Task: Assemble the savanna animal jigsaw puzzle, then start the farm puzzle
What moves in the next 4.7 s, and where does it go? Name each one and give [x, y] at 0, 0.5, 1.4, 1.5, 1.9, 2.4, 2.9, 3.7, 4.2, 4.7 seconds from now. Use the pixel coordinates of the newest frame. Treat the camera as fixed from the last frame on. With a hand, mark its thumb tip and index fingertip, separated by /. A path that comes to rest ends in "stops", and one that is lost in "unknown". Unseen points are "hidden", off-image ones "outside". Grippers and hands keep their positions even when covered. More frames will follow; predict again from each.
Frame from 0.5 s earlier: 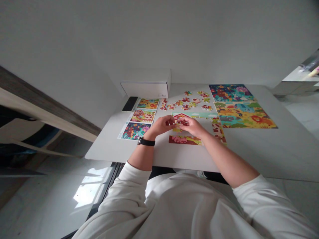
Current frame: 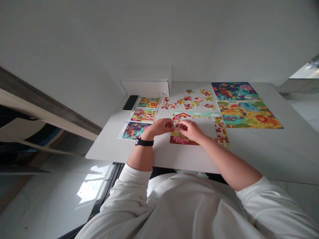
left hand: [174, 130]/[172, 129] [173, 129]/[172, 128] [172, 132]/[172, 130] [172, 132]/[172, 130] [172, 129]/[172, 128] [174, 125]/[177, 123] [175, 123]/[177, 122] [176, 126]/[178, 120] [176, 123]/[177, 118] [175, 122]/[176, 117]
right hand: [179, 130]/[176, 126] [178, 130]/[175, 127] [178, 134]/[177, 131] [178, 134]/[177, 131] [179, 133]/[178, 131] [196, 116]/[194, 116] [220, 121]/[217, 121] [213, 107]/[212, 108] [204, 101]/[202, 100] [211, 97]/[209, 97]

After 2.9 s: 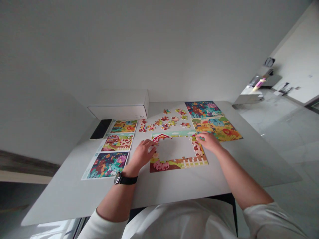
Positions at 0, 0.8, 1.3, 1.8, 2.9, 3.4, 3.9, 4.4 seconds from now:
left hand: [154, 147]/[157, 145] [157, 150]/[158, 143] [156, 148]/[156, 141] [155, 147]/[155, 141] [153, 146]/[155, 140] [155, 141]/[158, 136] [166, 136]/[168, 130] [164, 130]/[161, 127]
right hand: [197, 138]/[195, 138] [189, 126]/[188, 126] [181, 120]/[179, 119] [186, 116]/[185, 115] [175, 120]/[170, 118] [182, 125]/[176, 120] [193, 129]/[188, 127] [196, 129]/[189, 127]

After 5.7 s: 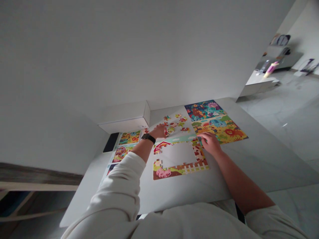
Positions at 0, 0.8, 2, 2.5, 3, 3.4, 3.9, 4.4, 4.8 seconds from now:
red barn puzzle piece: [165, 131] [176, 144] [159, 157] stops
left hand: [165, 138]/[165, 131] [166, 150]/[163, 137] [156, 157]/[155, 156] [156, 158]/[157, 154] [157, 159]/[159, 155] [157, 159]/[159, 155] [161, 162]/[161, 153] [162, 168]/[163, 153] [159, 166]/[161, 152]
right hand: [203, 138]/[196, 137] [172, 149]/[169, 141] [165, 160]/[161, 159] [165, 162]/[160, 161] [166, 161]/[161, 161] [168, 161]/[161, 161] [167, 161]/[160, 160] [202, 152]/[194, 141] [199, 155]/[193, 143]

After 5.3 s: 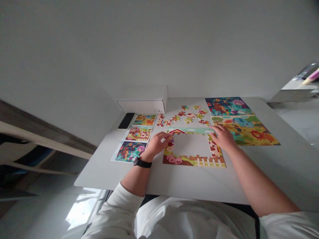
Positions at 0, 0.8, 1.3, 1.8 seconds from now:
left hand: [170, 138]/[171, 137] [165, 129]/[165, 126] [162, 115]/[162, 113] [155, 119]/[158, 118]

